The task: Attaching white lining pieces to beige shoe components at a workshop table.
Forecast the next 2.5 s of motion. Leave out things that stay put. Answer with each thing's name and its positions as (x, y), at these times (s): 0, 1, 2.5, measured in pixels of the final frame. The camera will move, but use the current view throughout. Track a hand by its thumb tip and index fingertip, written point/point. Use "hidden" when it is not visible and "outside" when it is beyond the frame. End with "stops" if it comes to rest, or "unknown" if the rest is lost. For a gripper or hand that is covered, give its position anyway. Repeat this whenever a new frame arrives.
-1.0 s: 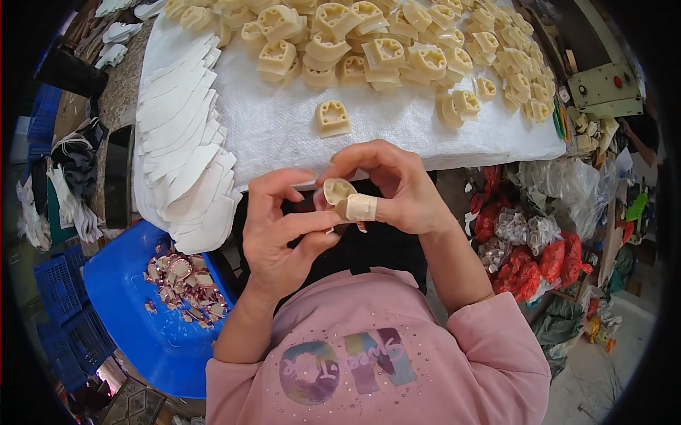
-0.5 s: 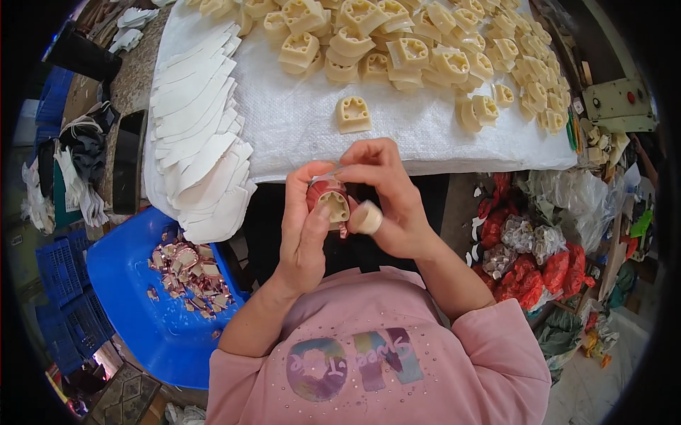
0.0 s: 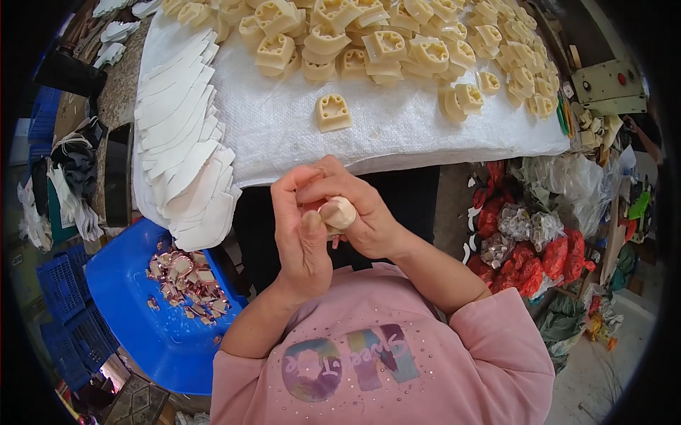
beige shoe heel with metallic pink wrap: (332, 216) (319, 186) (311, 185)
left hand: (313, 224)/(319, 169) (347, 212)/(300, 147) (322, 180)/(294, 171)
right hand: (317, 217)/(299, 204) (322, 194)/(322, 170) (323, 167)/(308, 157)

